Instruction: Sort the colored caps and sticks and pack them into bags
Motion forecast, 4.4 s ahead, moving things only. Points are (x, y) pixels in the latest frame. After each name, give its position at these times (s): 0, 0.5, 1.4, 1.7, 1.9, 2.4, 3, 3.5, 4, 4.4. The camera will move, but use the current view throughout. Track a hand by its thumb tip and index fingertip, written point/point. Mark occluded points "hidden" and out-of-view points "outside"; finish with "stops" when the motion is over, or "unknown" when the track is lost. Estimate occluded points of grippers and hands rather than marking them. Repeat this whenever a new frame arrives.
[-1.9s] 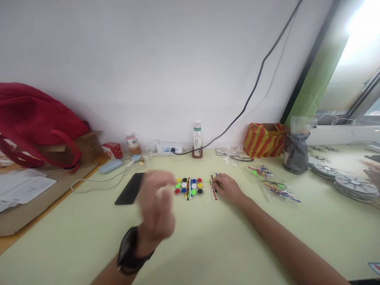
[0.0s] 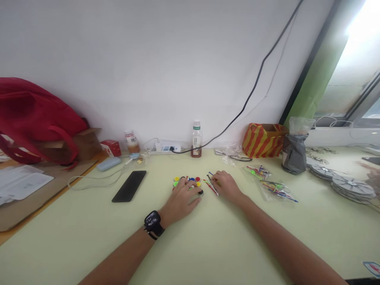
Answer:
black round cap: (201, 192) (203, 199) (203, 200) (203, 202) (204, 203) (202, 199) stops
black stick: (211, 181) (214, 174) (217, 180) (218, 183) (218, 181) (225, 174) (201, 193) (201, 198) stops
green stick: hidden (213, 178) (217, 186) stops
left hand: (199, 198)/(203, 193) (204, 205)/(204, 201) (208, 206)/(206, 201) (208, 207)/(208, 203) (208, 208)/(208, 203) (208, 204)/(206, 199) (208, 201)/(207, 192) (207, 200)/(211, 195) (206, 201)/(204, 197) (205, 201)/(203, 199)
right hand: (214, 181)/(212, 184) (217, 176)/(216, 179) (222, 185)/(218, 186) (221, 188)/(219, 188) (223, 185)/(220, 186) (226, 178)/(224, 179) (209, 197)/(208, 193) (210, 199)/(211, 200) (209, 199)/(207, 191) (212, 193)/(210, 188)

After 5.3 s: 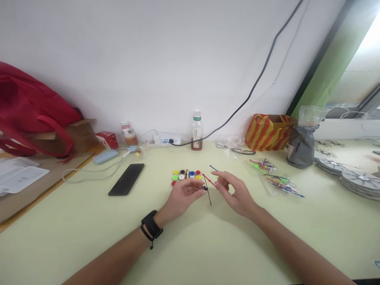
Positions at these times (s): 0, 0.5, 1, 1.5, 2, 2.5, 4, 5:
black round cap: (205, 188) (205, 188) (205, 187) (204, 188) (207, 190) (250, 157) (247, 176) (247, 176)
black stick: (208, 192) (207, 191) (207, 190) (206, 192) (210, 192) (252, 157) (247, 175) (247, 175)
white round cap: (192, 178) (192, 178) (192, 178) (192, 178) (192, 178) (192, 178) (196, 189) (195, 182)
white stick: (219, 186) (219, 186) (219, 186) (219, 186) (219, 186) (219, 186) (218, 182) (214, 179)
left hand: (207, 193)/(205, 186) (206, 192)/(203, 186) (206, 191)/(203, 186) (206, 193)/(203, 187) (209, 197)/(206, 187) (193, 186)/(193, 182) (197, 190)/(198, 192) (198, 185)/(200, 177)
right hand: (217, 185)/(211, 174) (212, 187)/(218, 192) (213, 188)/(211, 171) (211, 190)/(214, 193) (210, 190)/(210, 191) (251, 165)/(249, 166) (222, 185)/(219, 188) (216, 181)/(209, 180)

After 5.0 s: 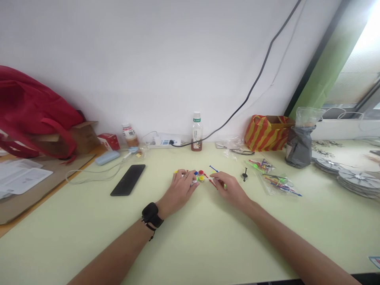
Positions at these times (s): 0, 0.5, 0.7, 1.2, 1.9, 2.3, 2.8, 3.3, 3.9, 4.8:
white round cap: (195, 181) (198, 186) (201, 187) (203, 187) (205, 190) (204, 191) (206, 193) (205, 189) stops
white stick: (214, 179) (216, 171) (219, 172) (219, 183) (207, 191) (206, 191) (207, 197) (206, 194) stops
left hand: (198, 185)/(199, 177) (204, 190)/(201, 186) (205, 191)/(204, 185) (203, 198)/(208, 184) (210, 195)/(213, 191) (206, 195)/(207, 190) (208, 197)/(210, 195) (205, 190)/(204, 185) stops
right hand: (215, 181)/(209, 180) (221, 174)/(215, 176) (220, 174)/(215, 179) (213, 186)/(213, 187) (210, 191)/(210, 189) (212, 189)/(211, 187) (212, 186)/(210, 183) (215, 184)/(213, 189) (209, 191)/(208, 187) (210, 191)/(205, 185)

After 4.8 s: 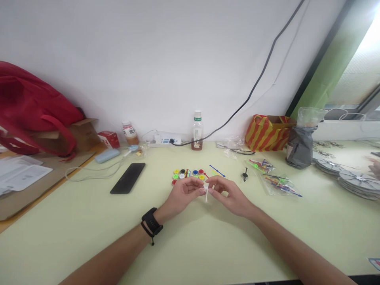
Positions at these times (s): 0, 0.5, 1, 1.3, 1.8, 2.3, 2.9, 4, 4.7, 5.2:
white round cap: (206, 186) (206, 186) (206, 187) (207, 188) hidden hidden hidden (239, 170) stops
white stick: (207, 192) (208, 188) (208, 189) (207, 189) hidden hidden hidden (238, 169) stops
yellow round cap: (202, 177) (202, 177) (202, 177) (202, 177) (202, 177) (202, 177) (202, 178) (202, 188) stops
yellow stick: hidden hidden hidden hidden (219, 176) (219, 176) (220, 175) (210, 184) (206, 188) (207, 189)
left hand: (206, 191)/(204, 186) (206, 190)/(204, 185) (205, 190)/(204, 186) (206, 190)/(206, 185) (202, 188)/(203, 190) (195, 186)/(199, 179) (205, 195)/(206, 177) (208, 197)/(205, 187) (203, 193)/(205, 189) (206, 196)/(206, 193)
right hand: (210, 190)/(206, 184) (211, 188)/(217, 196) (211, 191)/(205, 187) (211, 189)/(208, 190) (236, 170)/(236, 174) (240, 170)/(239, 171) (223, 178)/(218, 177) (213, 185)/(209, 185) stops

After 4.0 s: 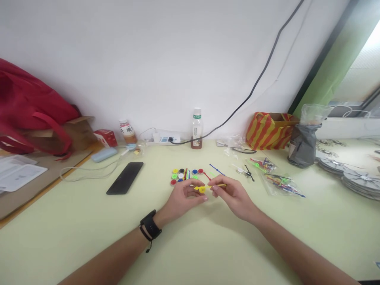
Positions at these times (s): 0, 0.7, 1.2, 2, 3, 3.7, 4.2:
yellow round cap: (202, 189) (205, 190) (204, 192) (205, 188) (207, 189) (243, 175) (243, 176)
yellow stick: (210, 186) (206, 189) (206, 191) (206, 195) (208, 193) (242, 175) (242, 175)
left hand: (208, 199)/(205, 187) (203, 194)/(205, 190) (205, 197)/(205, 194) (203, 190)/(203, 185) (204, 191)/(204, 186) (196, 188)/(199, 176) (200, 194)/(203, 187)
right hand: (213, 186)/(209, 186) (212, 187)/(211, 187) (212, 186)/(211, 186) (214, 187)/(211, 176) (210, 194)/(205, 190) (244, 174)/(245, 176) (245, 180)/(244, 181)

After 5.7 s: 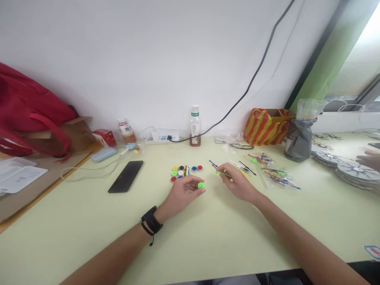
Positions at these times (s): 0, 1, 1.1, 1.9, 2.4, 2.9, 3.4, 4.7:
green stick: (223, 173) (213, 180) (210, 184) (204, 188) (203, 193) (204, 189) (204, 184) (207, 189)
right hand: (222, 173)/(218, 175) (212, 183)/(213, 184) (209, 186)/(210, 186) (210, 183)/(210, 181) (212, 182)/(210, 174) (214, 182)/(210, 166) (211, 184)/(222, 194) (211, 183)/(209, 181)

